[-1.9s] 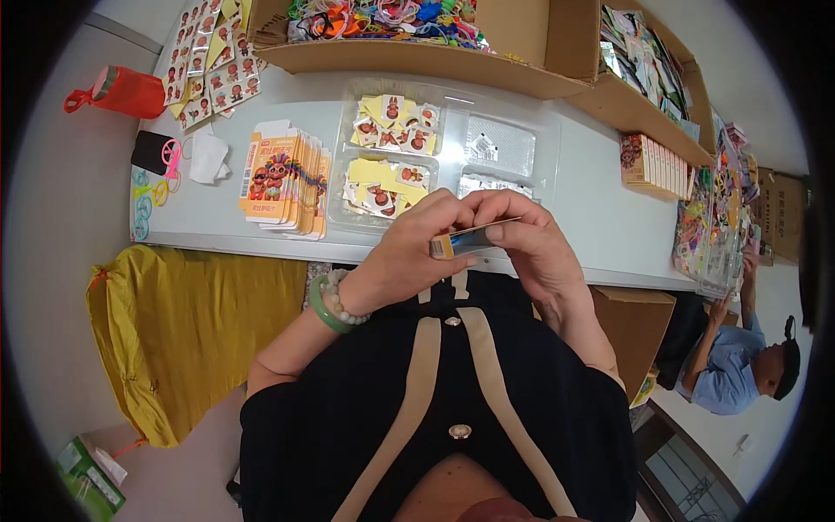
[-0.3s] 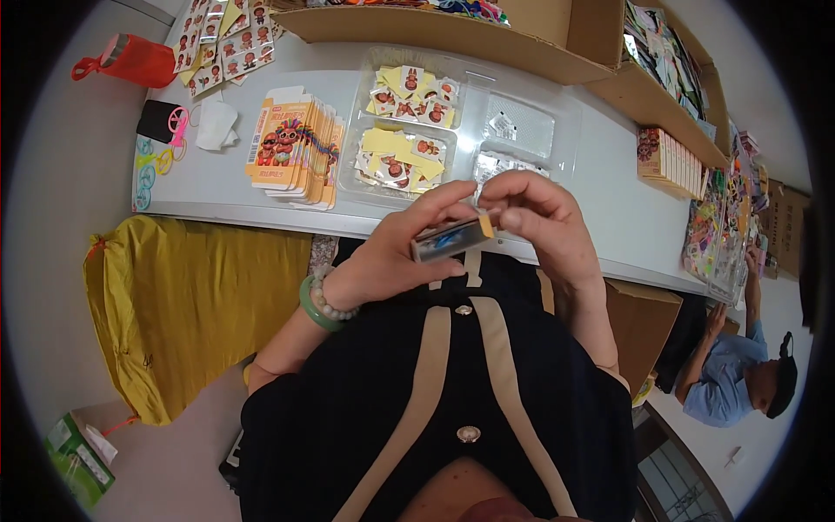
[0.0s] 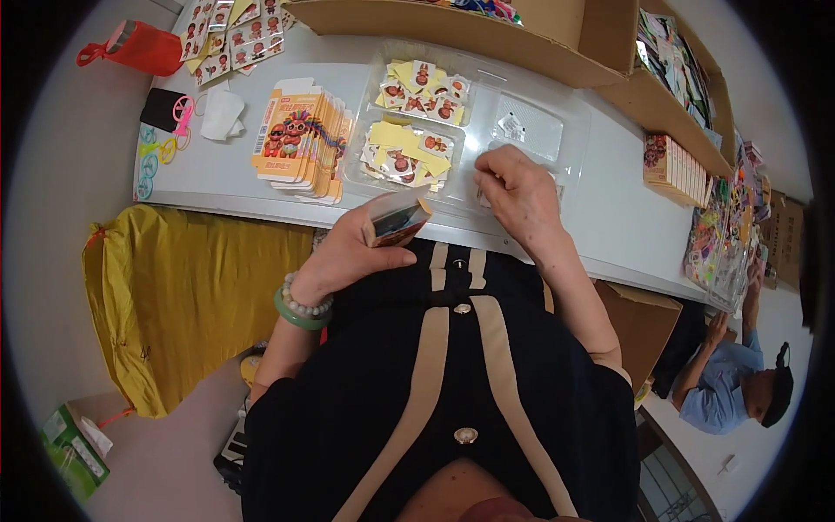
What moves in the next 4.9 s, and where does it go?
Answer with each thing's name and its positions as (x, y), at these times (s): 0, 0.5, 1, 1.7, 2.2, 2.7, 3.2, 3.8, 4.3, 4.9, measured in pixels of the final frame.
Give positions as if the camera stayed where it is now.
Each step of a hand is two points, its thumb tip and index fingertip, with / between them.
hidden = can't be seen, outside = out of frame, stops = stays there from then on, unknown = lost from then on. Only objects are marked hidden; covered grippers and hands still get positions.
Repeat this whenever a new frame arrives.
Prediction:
orange cartoon carton: (398, 222) (389, 213) (379, 209) (427, 210) (431, 197) (445, 201) (453, 209) (454, 203) (454, 232) (462, 237)
small silver sachet: hidden hidden hidden hidden (514, 171) (548, 157) (457, 216) hidden hidden hidden
left hand: (413, 263)/(419, 205) (411, 257)/(417, 202) (409, 249)/(418, 196) (441, 255)/(446, 191) (447, 250)/(451, 189) (455, 247)/(464, 194) (470, 257)/(483, 197) (470, 249)/(485, 189) (466, 266)/(472, 226) (439, 212)/(467, 214)
right hand: (482, 180)/(483, 172) (445, 157)/(440, 154) (449, 141)/(450, 142) (479, 204)/(477, 184) (525, 188)/(524, 176) (544, 175)/(538, 178) (500, 231)/(482, 200) (494, 227)/(490, 206) (485, 221)/(472, 228) (482, 219)/(472, 223)

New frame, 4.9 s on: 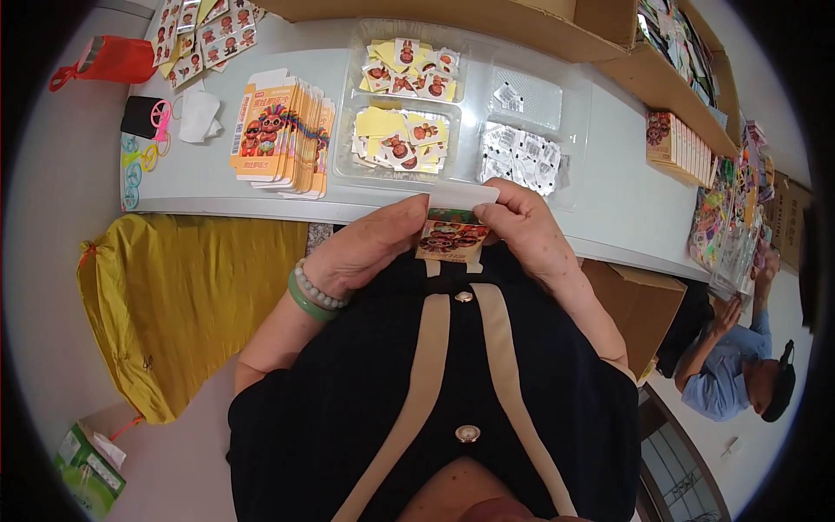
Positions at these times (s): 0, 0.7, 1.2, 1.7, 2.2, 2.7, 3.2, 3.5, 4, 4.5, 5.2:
orange cartoon carton: (453, 232) (450, 237) (446, 237) (452, 241) (494, 222) (653, 132) stops
orange cartoon carton: (262, 129) (262, 129) (262, 129) (262, 129) (262, 129) (262, 129) (254, 117) (420, 121) (437, 207) (446, 229) (453, 200)
left hand: (428, 204)/(460, 202) (443, 221)/(459, 208) (435, 209)/(448, 197) (434, 225)/(448, 205) (456, 190)/(467, 174) (364, 138)/(354, 104) (292, 134)/(219, 104) (428, 185)/(368, 97) (435, 180)/(463, 161) (437, 258)/(488, 184) (440, 159)/(454, 137)
right hand: (476, 207)/(466, 212) (471, 227)/(462, 207) (463, 218)/(458, 204) (473, 228)/(460, 209) (502, 214)/(511, 183) (676, 143)/(692, 130) (565, 120)/(565, 99) (452, 125)/(438, 106) (468, 196)/(463, 150) (481, 250)/(477, 234) (490, 198)/(475, 166)

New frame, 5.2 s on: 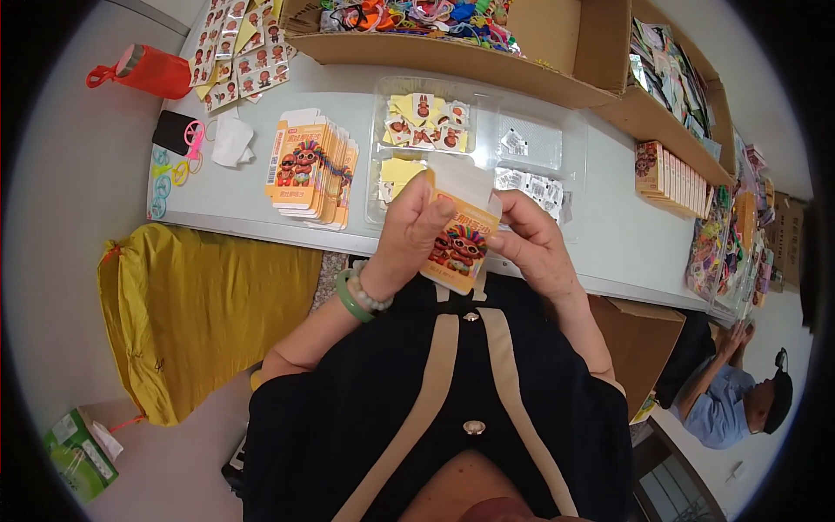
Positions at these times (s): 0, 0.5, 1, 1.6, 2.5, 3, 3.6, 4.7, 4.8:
orange cartoon carton: (459, 238) (463, 235) (467, 257) (464, 266) (468, 271) (464, 263) (484, 229) (445, 182) (448, 187)
green foil card packet: hidden hidden hidden hidden hidden hidden hidden (664, 71) (684, 75)
left hand: (449, 202)/(463, 181) (459, 222)/(451, 180) (461, 235)/(466, 230) (459, 254)/(455, 194) (456, 270)/(469, 230) (451, 258)/(462, 226) (447, 252)/(461, 202) (446, 191)/(460, 153) (459, 211)/(466, 161)
right hand: (491, 236)/(480, 208) (493, 224)/(498, 189) (494, 250)/(494, 231) (485, 248)/(482, 237) (498, 255)/(486, 236) (497, 258)/(486, 233) (491, 248)/(493, 213) (671, 77)/(677, 69) (687, 86)/(694, 73)

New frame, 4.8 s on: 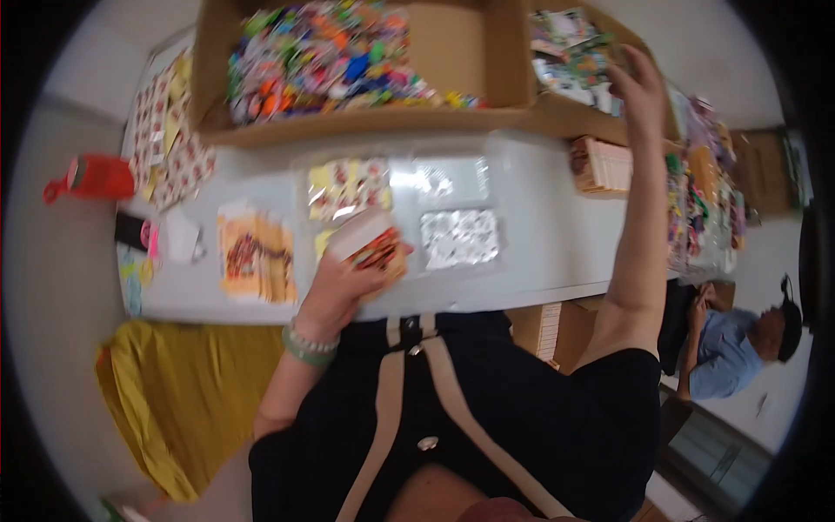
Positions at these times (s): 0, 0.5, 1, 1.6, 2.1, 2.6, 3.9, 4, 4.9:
orange cartoon carton: (372, 254) (400, 293) (428, 329) (387, 293) (393, 284) (399, 277) (389, 280) (386, 280) (304, 290)
green foil card packet: (608, 60) (412, 270) (432, 325) (385, 286) (390, 274) (396, 273) (390, 273) (387, 274) (299, 283)
small silver sachet: hidden hidden hidden hidden (473, 209) (475, 226) (416, 266) (416, 266) hidden
left hand: (385, 277)/(390, 220) (420, 330)/(426, 268) (432, 366)/(446, 319) (406, 337)/(414, 271) (409, 316)/(412, 261) (416, 312)/(417, 264) (411, 311)/(410, 263) (404, 314)/(404, 267) (330, 317)/(320, 261)
right hand: (613, 71)/(618, 54) (463, 257)/(446, 247) (454, 297)/(446, 283) (461, 233)/(457, 219) (477, 213)/(475, 208) (481, 221)/(483, 221) (417, 270)/(405, 265) (430, 266)/(419, 258) (456, 240)/(446, 229)

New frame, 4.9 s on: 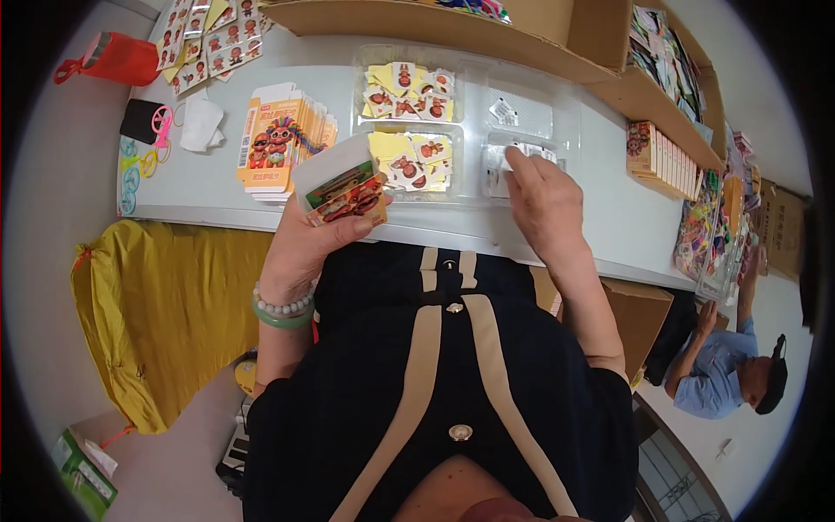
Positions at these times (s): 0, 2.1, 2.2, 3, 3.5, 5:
orange cartoon carton: (343, 192) (454, 131) (455, 132) (454, 137) (452, 142) (441, 171)
green foil card packet: (339, 183) (453, 130) (454, 130) (453, 135) (453, 136) hidden
pink cord toy trinket: hidden (509, 31) (510, 31) (517, 20) (560, 19) hidden
left hand: (374, 226)/(366, 164) (470, 168)/(469, 132) (469, 168)/(468, 132) (465, 172)/(470, 137) (468, 181)/(473, 142) (463, 213)/(476, 178)
right hand: (515, 177)/(509, 162) (517, 30)/(518, 25) (521, 29)/(521, 26) (518, 12)/(516, 17) (563, 12)/(561, 13) (475, 178)/(457, 165)

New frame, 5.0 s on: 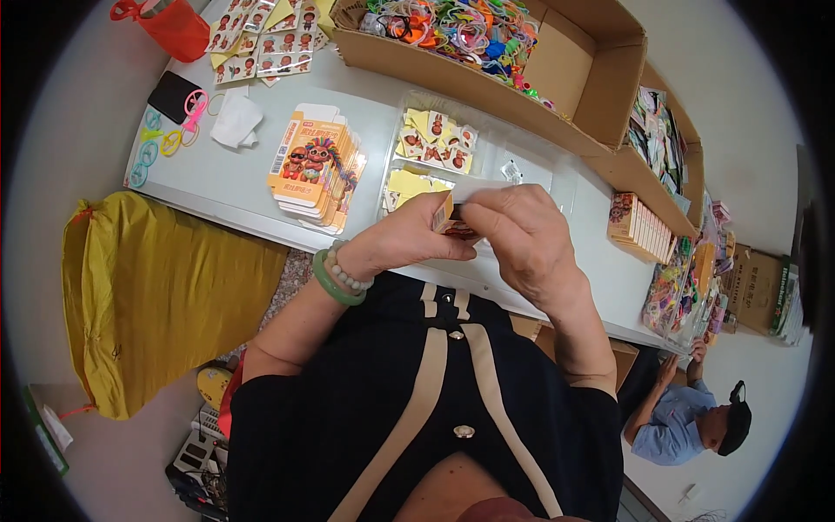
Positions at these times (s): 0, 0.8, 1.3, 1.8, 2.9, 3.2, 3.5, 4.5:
orange cartoon carton: (457, 217) (485, 255) (474, 300) (471, 296) (465, 297) (469, 300) (557, 251) (619, 209)
left hand: (470, 255)/(484, 227) (480, 289)/(489, 255) (463, 262)/(475, 271) (458, 264)/(474, 263) (437, 280)/(455, 265) (444, 281)/(461, 271) (468, 250)/(481, 222) (325, 169)/(283, 128)
right hand: (491, 227)/(481, 214) (522, 249)/(505, 230) (495, 276)/(482, 270) (487, 293)/(485, 268) (485, 289)/(478, 270) (483, 292)/(480, 274) (554, 249)/(573, 224) (554, 202)/(555, 192)

